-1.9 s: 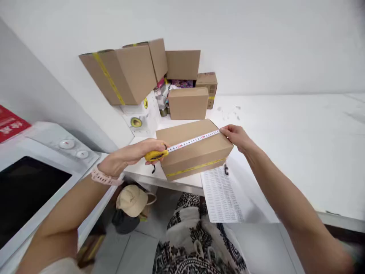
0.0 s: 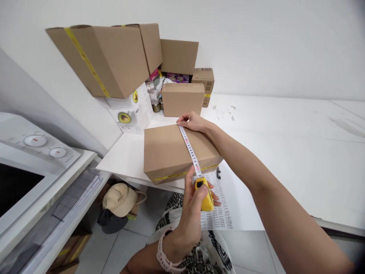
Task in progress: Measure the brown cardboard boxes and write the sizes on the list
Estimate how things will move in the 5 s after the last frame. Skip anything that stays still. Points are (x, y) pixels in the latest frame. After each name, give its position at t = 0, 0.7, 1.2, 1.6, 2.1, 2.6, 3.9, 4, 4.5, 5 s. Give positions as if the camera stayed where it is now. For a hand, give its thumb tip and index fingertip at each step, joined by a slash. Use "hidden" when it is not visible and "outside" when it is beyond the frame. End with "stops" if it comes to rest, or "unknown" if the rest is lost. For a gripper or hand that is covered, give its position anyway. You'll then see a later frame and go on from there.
yellow tape measure: (204, 194) (201, 192) (189, 185) (169, 204) (135, 179) (148, 163) (169, 127) (172, 128) (175, 129) (177, 135)
brown cardboard box with yellow tape: (180, 152) (180, 152) (180, 152) (180, 152) (181, 147) (181, 127) (178, 127) stops
left hand: (205, 182)/(197, 167) (204, 181)/(195, 166) (189, 174)/(191, 169) (169, 196)/(169, 188) (124, 170)/(130, 168) (142, 146)/(149, 145) (173, 116)/(180, 120) (175, 117)/(181, 122) (176, 118)/(184, 121) (177, 122)/(185, 126)
right hand: (178, 124)/(180, 125) (180, 126)/(181, 125) (188, 103)/(194, 98) (230, 145)/(228, 140) (218, 162)/(214, 149) (213, 128)/(215, 122) (184, 104)/(175, 97) (182, 105)/(174, 98) (184, 107)/(176, 103) (181, 104)/(174, 104)

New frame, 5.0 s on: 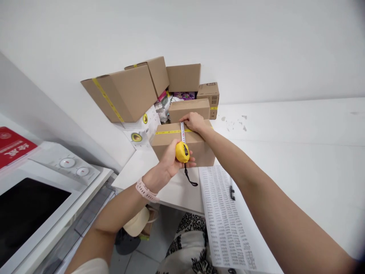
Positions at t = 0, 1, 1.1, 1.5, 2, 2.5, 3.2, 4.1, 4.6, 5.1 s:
yellow tape measure: (182, 152) (185, 162) (185, 164) (184, 164) (184, 163) (183, 162) (195, 182) (181, 176) stops
black and clear pen: (232, 189) (232, 189) (232, 189) (232, 189) (232, 189) (232, 189) (232, 189) (260, 169) (256, 179) (266, 175)
left hand: (181, 142)/(188, 145) (182, 148)/(188, 152) (183, 148)/(187, 152) (183, 148)/(186, 151) (183, 147)/(186, 149) (182, 147)/(185, 150) (201, 178)/(195, 159) (210, 183)/(215, 176) (224, 190)/(230, 181) (224, 190)/(232, 182)
right hand: (186, 122)/(180, 122) (184, 121)/(183, 124) (184, 122)/(182, 123) (186, 124)/(183, 123) (186, 124)/(183, 123) (187, 123)/(183, 122) (204, 161)/(205, 158) (254, 168)/(252, 161) (238, 168)/(235, 169) (237, 170)/(246, 177)

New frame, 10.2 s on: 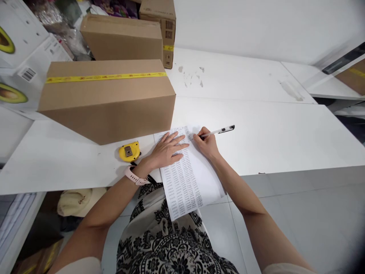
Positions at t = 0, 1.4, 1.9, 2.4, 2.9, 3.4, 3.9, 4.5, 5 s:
yellow tape measure: (129, 151) (133, 151) (140, 173) (126, 196) outside (67, 147) (39, 128) (34, 123) (42, 120)
brown cardboard box with yellow tape: (111, 99) (111, 99) (111, 99) (111, 99) (111, 99) (114, 108) (126, 128) (113, 134) (113, 134)
black and clear pen: (215, 132) (196, 148) stops
left hand: (181, 154)/(188, 146) (147, 156)/(148, 147) (150, 181)/(142, 159) (136, 205)/(122, 175) (10, 157)/outside (74, 156)/(75, 126) (34, 122)/(65, 115) (25, 115)/(60, 108) (23, 114)/(57, 111)
right hand: (194, 135)/(200, 138) (207, 133)/(202, 119) (170, 173)/(164, 165) (129, 210)/(142, 184) (214, 92)/(211, 107) (170, 112)/(177, 117) (169, 89)/(183, 102) (167, 89)/(178, 99) (165, 92)/(176, 103)

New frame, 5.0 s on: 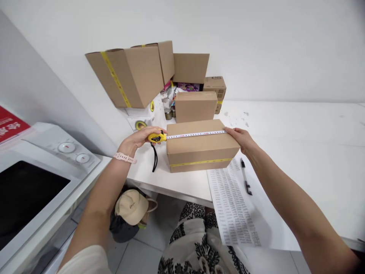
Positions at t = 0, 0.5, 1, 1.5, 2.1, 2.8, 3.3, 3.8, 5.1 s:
yellow tape measure: (157, 137) (157, 138) (157, 132) (226, 196) (227, 188) (227, 189) (226, 189) (197, 179) (158, 154)
brown cardboard box with yellow tape: (201, 145) (201, 145) (201, 145) (201, 145) (201, 145) (201, 145) (201, 145) (201, 145) (203, 138)
left hand: (162, 133)/(167, 133) (162, 132)/(167, 133) (165, 131)/(169, 127) (240, 192)/(232, 171) (238, 174)/(235, 162) (239, 176)/(230, 161) (235, 177)/(223, 158) (204, 175)/(203, 161) (160, 147)/(160, 142)
right hand: (223, 128)/(230, 135) (223, 129)/(230, 135) (231, 114)/(238, 120) (194, 116)/(201, 113) (196, 118)/(201, 118) (202, 124)/(203, 121) (204, 130)/(205, 122) (213, 95)/(217, 99) (233, 134)/(237, 133)

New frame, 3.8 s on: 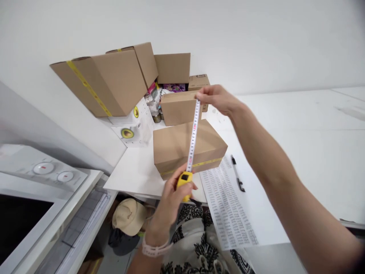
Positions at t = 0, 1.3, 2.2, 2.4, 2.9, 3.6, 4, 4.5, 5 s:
yellow tape measure: (184, 186) (141, 166) (179, 159) (180, 157) (185, 165) (187, 169) (187, 169) (184, 176) (202, 179)
brown cardboard box with yellow tape: (188, 148) (188, 142) (182, 139) stops
left hand: (191, 182)/(190, 166) (141, 159)/(143, 152) (180, 145)/(182, 149) (179, 142)/(183, 147) (181, 150)/(186, 152) (186, 154)/(188, 152) (186, 153)/(187, 152) (191, 168)/(187, 158) (209, 179)/(195, 153)
right hand: (192, 97)/(198, 100) (217, 135)/(222, 132) (178, 112)/(184, 118) (178, 111)/(183, 116) (177, 109)/(183, 118) (176, 107)/(180, 117) (176, 112)/(180, 119) (191, 91)/(194, 92) (219, 156)/(220, 161)

